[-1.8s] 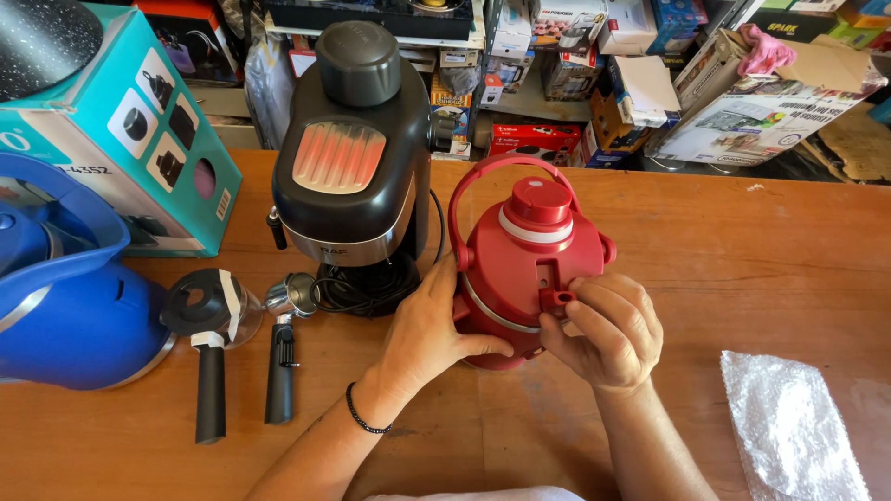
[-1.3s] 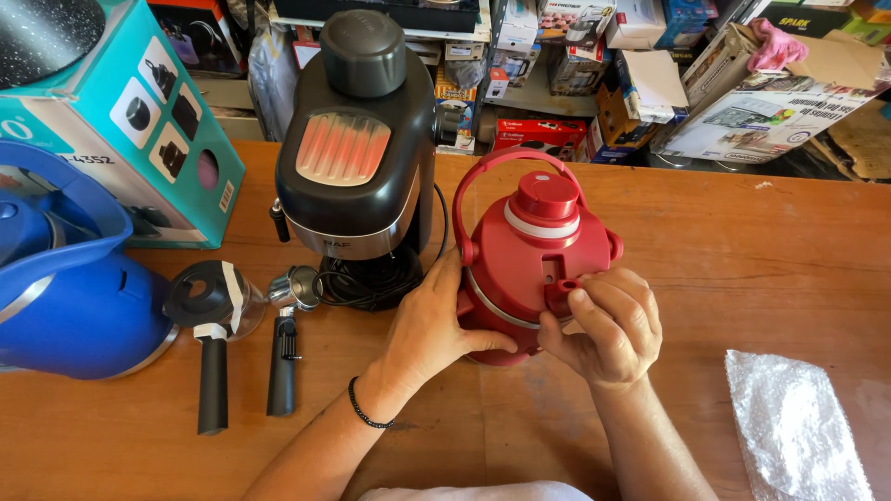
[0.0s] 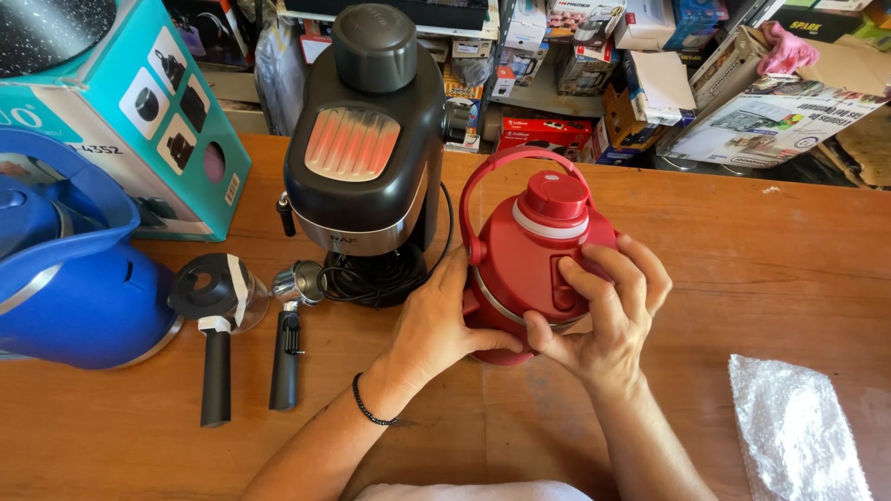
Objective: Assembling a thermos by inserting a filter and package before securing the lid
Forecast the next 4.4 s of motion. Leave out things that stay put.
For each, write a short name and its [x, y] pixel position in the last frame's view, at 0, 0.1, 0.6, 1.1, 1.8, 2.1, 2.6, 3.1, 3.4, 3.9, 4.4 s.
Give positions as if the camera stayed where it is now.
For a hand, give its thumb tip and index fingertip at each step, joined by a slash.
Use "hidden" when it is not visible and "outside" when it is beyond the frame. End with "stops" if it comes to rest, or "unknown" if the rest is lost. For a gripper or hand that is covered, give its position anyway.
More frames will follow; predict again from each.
left hand: [523, 351]/[474, 240] [523, 352]/[474, 241] [526, 350]/[477, 241] [528, 350]/[477, 235] [528, 351]/[483, 235] [524, 351]/[481, 237] [526, 353]/[481, 239] [527, 353]/[482, 239] [529, 350]/[476, 235] [552, 339]/[480, 213] [558, 347]/[487, 216]
right hand: [518, 316]/[564, 262] [522, 324]/[570, 257] [581, 337]/[625, 192] [580, 328]/[665, 189] [611, 299]/[624, 244] [610, 360]/[619, 253] [659, 314]/[617, 250] [616, 316]/[615, 257] [568, 329]/[622, 272] [536, 318]/[610, 291] [549, 352]/[596, 300]

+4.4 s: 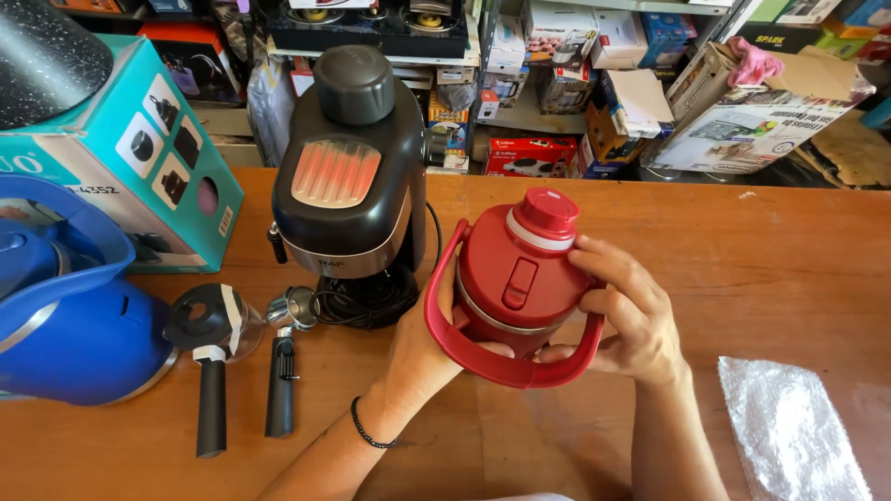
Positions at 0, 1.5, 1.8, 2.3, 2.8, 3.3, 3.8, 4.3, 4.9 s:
left hand: [544, 355]/[471, 233] [520, 360]/[453, 252] [513, 355]/[462, 238] [537, 346]/[483, 224] [533, 342]/[471, 219] [529, 341]/[472, 228] [524, 339]/[469, 233] [524, 340]/[466, 225] [491, 324]/[458, 231]
right hand: [537, 361]/[579, 308] [548, 332]/[597, 296] [547, 326]/[593, 287] [557, 320]/[594, 265] [530, 319]/[588, 239] [595, 281]/[602, 271] [608, 266]/[624, 227] [592, 275]/[648, 204] [602, 277]/[640, 219]

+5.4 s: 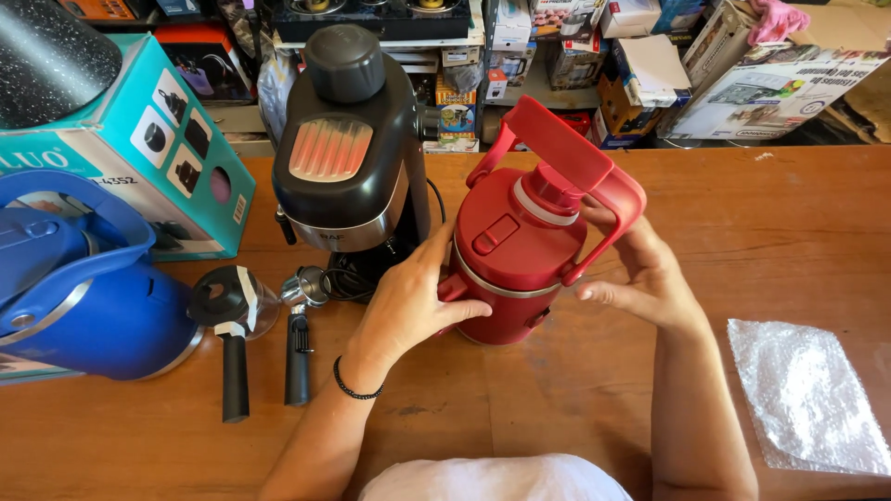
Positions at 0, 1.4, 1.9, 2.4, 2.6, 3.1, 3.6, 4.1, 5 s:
red thermos jug: [518, 250] [524, 260] [529, 258] [514, 279] [511, 287] [525, 311] [523, 279] [523, 284] [496, 279]
left hand: [494, 314]/[458, 217] [518, 397]/[506, 323] [493, 286]/[430, 192] [489, 297]/[435, 208] [480, 301]/[463, 246] [486, 287]/[484, 251] [578, 329]/[597, 305] [535, 372]/[528, 345] [477, 360]/[439, 298]
right hand: [573, 294]/[586, 210] [616, 209]/[609, 177] [622, 208]/[603, 168] [578, 190]/[553, 176] [541, 178]/[508, 181] [614, 246]/[583, 222] [676, 308]/[638, 275] [622, 326]/[591, 293] [506, 396]/[498, 380]

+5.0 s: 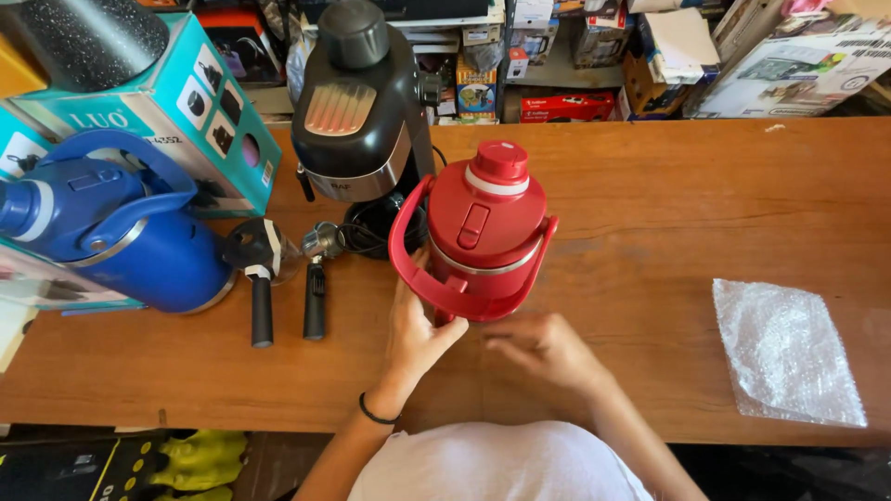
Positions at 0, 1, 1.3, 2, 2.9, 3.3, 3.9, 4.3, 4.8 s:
red thermos jug: [482, 231] [473, 279] [483, 281] [481, 283] [501, 293] [580, 241] [604, 222] stops
glass carafe with black lid and handle: [262, 257] [262, 257] [262, 257] [262, 257] [262, 257] [262, 257] [262, 257] [264, 259] [292, 311]
metal portafilter with black handle: [317, 269] [317, 269] [317, 269] [317, 269] [317, 269] [317, 269] [317, 269] [317, 269] [369, 319]
left hand: [468, 311]/[434, 252] [397, 308]/[385, 281] [465, 373]/[414, 287] [458, 373]/[413, 289] [431, 360]/[414, 275] [504, 294]/[502, 228] [263, 299]/[229, 278] [301, 299]/[293, 298] [307, 372]/[311, 361]
right hand: [491, 343]/[486, 329] [508, 352]/[504, 262] [509, 354]/[496, 279] [504, 365]/[496, 288] [468, 377]/[547, 316] [517, 306]/[621, 268] [427, 306]/[420, 277] [307, 344]/[300, 302] [390, 360]/[385, 353]

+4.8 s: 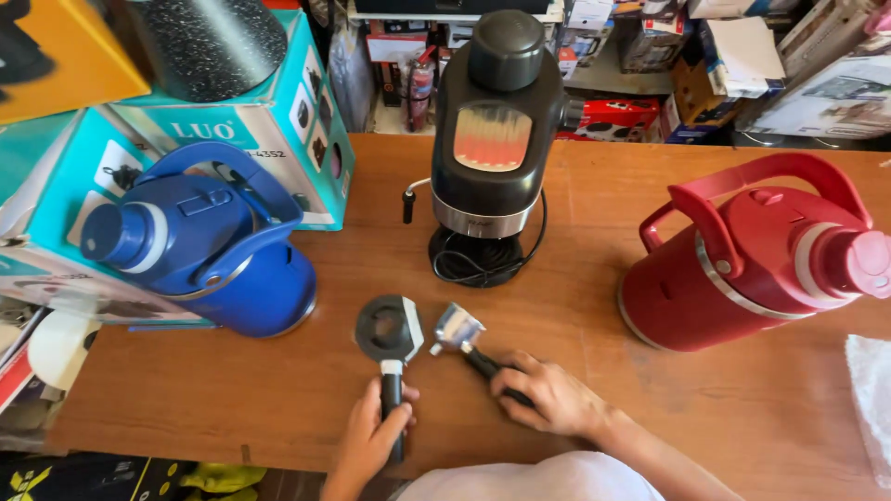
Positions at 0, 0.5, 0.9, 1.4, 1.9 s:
glass carafe with black lid and handle: [388, 338] [536, 310] [568, 267] stops
metal portafilter with black handle: [473, 352] [589, 321] [602, 282] [610, 280] [610, 280]
left hand: [407, 406]/[407, 392] [526, 374]/[507, 367] [565, 323]/[544, 314] [476, 276]/[435, 219] [490, 272]/[471, 251]
right hand: [501, 401]/[496, 393] [580, 375]/[581, 358] [577, 344]/[595, 305] [674, 336]/[802, 338] [670, 327]/[813, 318]

